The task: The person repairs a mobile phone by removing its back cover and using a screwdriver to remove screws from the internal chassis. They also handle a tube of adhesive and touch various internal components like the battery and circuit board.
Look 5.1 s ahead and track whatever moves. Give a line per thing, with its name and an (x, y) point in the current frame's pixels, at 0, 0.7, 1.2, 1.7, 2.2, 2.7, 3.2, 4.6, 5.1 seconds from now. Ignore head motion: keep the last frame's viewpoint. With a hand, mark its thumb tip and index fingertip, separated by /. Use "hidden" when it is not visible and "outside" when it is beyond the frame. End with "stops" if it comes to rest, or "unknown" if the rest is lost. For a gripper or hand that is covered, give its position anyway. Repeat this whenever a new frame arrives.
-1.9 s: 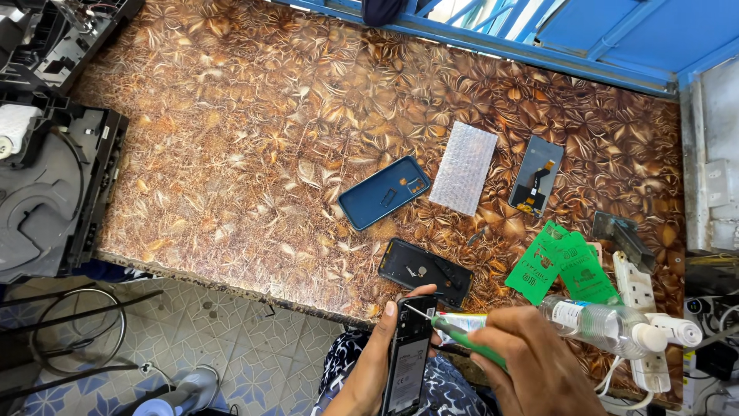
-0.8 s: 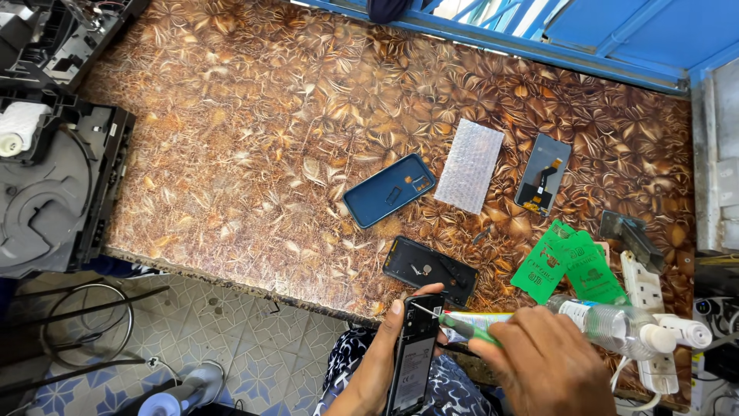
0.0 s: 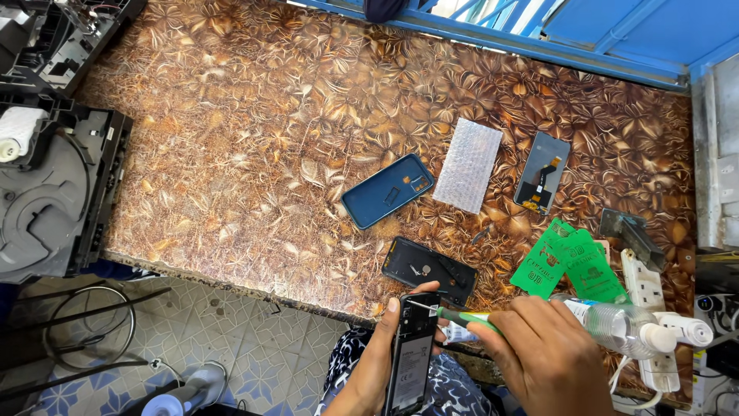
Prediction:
black phone with exposed battery: (412, 354) (373, 323) (376, 322) (398, 332) (406, 339) stops
green-handled screwdriver: (468, 320) (468, 281) (467, 280) (453, 315) (441, 317) (441, 317) (467, 302) (495, 314) (497, 316)
left hand: (390, 300)/(437, 285) (324, 279)/(378, 269) (327, 277)/(378, 264) (351, 276)/(398, 257) (358, 282)/(405, 263) (361, 284)/(407, 263) (383, 295)/(425, 273) (397, 299)/(435, 272) (398, 298)/(435, 273)
right hand: (471, 328)/(494, 332) (465, 284)/(465, 278) (464, 282)/(462, 276) (479, 314)/(468, 312) (465, 312)/(455, 315) (465, 312)/(456, 317) (498, 305)/(488, 307) (519, 317)/(517, 321) (521, 318)/(519, 323)

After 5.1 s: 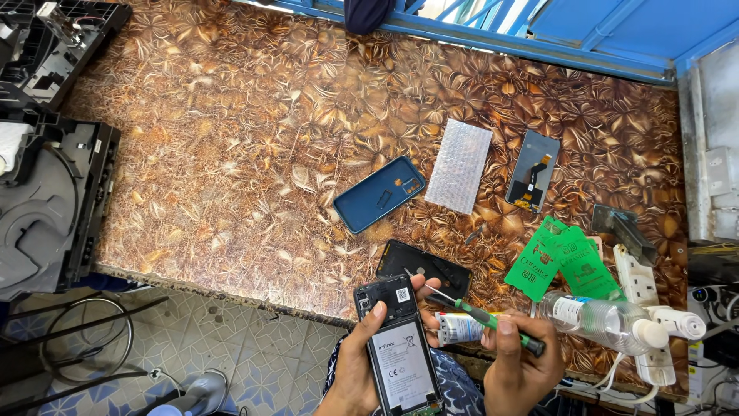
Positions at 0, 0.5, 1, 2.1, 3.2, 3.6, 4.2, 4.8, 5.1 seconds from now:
green-handled screwdriver: (484, 319) (483, 322) (482, 323) (454, 364) (451, 356) (450, 357) (447, 359) (448, 355) (448, 351)
left hand: (383, 305)/(421, 278) (384, 307)/(422, 280) (386, 311)/(423, 281) (362, 296)/(423, 278) stops
right hand: (507, 321)/(505, 325) (506, 327)/(505, 333) (505, 329)/(504, 334) (469, 372)/(469, 361) (461, 371)/(479, 362) (467, 369)/(482, 367) (465, 375)/(466, 359) (450, 374)/(464, 352) (448, 361)/(472, 359)

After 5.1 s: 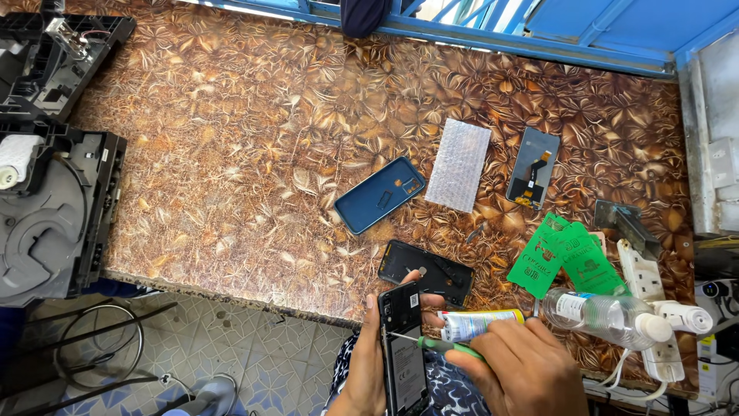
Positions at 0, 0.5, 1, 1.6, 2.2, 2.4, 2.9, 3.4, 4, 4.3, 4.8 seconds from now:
black phone with exposed battery: (403, 349) (403, 349) (404, 350) (410, 352) (407, 352) (393, 344) (389, 342) (368, 331) (361, 329) (365, 329) (379, 341)
green-handled screwdriver: (450, 349) (450, 351) (452, 348) (493, 322) (510, 311) (527, 310) (505, 308) (513, 285) (430, 277) (430, 277) (460, 302)
left hand: (370, 297)/(419, 275) (370, 298)/(418, 274) (370, 296)/(419, 274) (393, 315)/(423, 275) (388, 315)/(421, 278) (373, 300)/(406, 281) (372, 298)/(402, 284) (345, 289)/(371, 274) (337, 288)/(366, 276) (340, 287)/(369, 277) (360, 289)/(393, 281)
right hand: (450, 359)/(474, 357) (459, 367)/(459, 347) (449, 360)/(468, 352) (513, 335)/(521, 322) (524, 329)/(536, 313) (531, 317)/(547, 310) (516, 308)/(524, 307) (493, 281)/(489, 293) (424, 283)/(421, 267) (429, 285)/(425, 270) (439, 298)/(442, 294)

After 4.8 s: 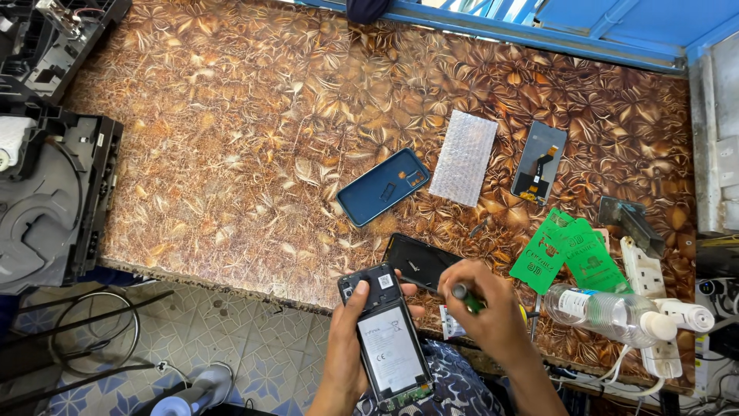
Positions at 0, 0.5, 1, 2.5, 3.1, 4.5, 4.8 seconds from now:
black phone with exposed battery: (385, 336) (394, 339) (398, 342) (399, 344) (400, 343) (403, 335) (405, 327)
green-handled screwdriver: (466, 298) (425, 320) (401, 323) (438, 305) (442, 306) (444, 353) (434, 366)
left hand: (366, 284)/(399, 276) (373, 291)/(387, 282) (376, 292)/(389, 283) (400, 317)/(401, 271) (405, 317)/(396, 266) (357, 289)/(406, 261) (363, 289)/(418, 276)
right hand: (445, 294)/(448, 290) (421, 319)/(411, 304) (413, 307)/(397, 299) (409, 307)/(411, 279) (411, 312)/(410, 295) (418, 340)/(417, 304) (391, 373)/(405, 302)

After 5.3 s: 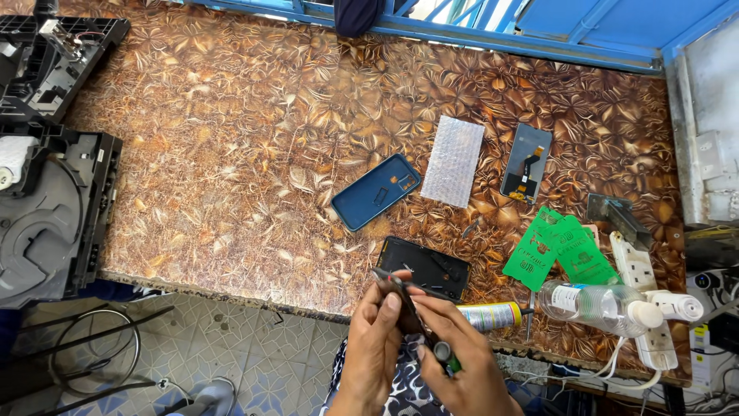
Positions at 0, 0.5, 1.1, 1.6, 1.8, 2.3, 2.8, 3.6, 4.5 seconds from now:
black phone with exposed battery: (409, 318) (407, 345) (394, 359) (388, 363) (395, 357) (412, 345) (413, 348) (414, 340) (412, 334)
green-handled screwdriver: (448, 358) (445, 406) (436, 410) (429, 413) (426, 414) (467, 353) (465, 346) (463, 326) (461, 329)
left hand: (396, 299)/(406, 275) (392, 342)/(401, 321) (373, 329)/(387, 351) (382, 349)/(382, 366) (378, 359)/(389, 349) (406, 325)/(412, 324) (411, 328)/(412, 328) (421, 306)/(425, 303) (429, 300)/(423, 300)
right hand: (423, 345)/(411, 302) (416, 369)/(415, 338) (410, 388)/(404, 374) (403, 395)/(399, 389) (404, 384)/(405, 372) (433, 354)/(432, 359) (433, 351)/(436, 359) (436, 328)/(441, 335) (440, 321)/(447, 327)

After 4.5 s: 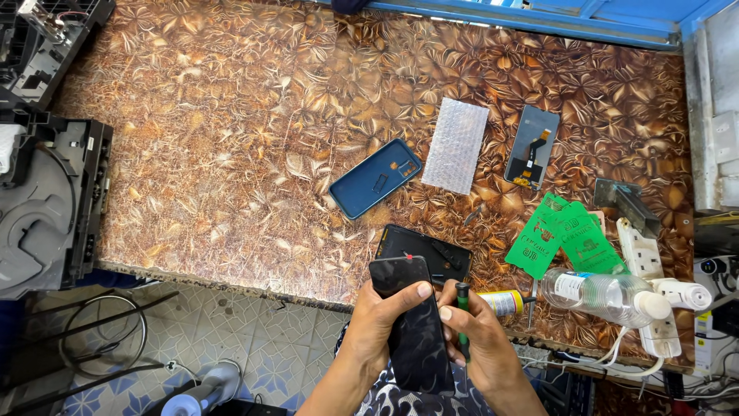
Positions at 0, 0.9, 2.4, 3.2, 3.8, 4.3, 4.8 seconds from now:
green-handled screwdriver: (463, 319) (463, 318) (463, 317) (462, 316) (462, 316) (453, 354) (458, 375)
left hand: (430, 291)/(423, 290) (431, 289)/(424, 286) (429, 288)/(422, 286) (428, 288)/(423, 286) (428, 287)/(421, 286) (379, 319)/(388, 308) (390, 321)/(406, 315)
right hand: (442, 310)/(448, 316) (441, 309)/(447, 317) (440, 308)/(447, 314) (439, 308)/(446, 314) (439, 308)/(446, 316) (404, 382)/(414, 339) (416, 380)/(421, 344)

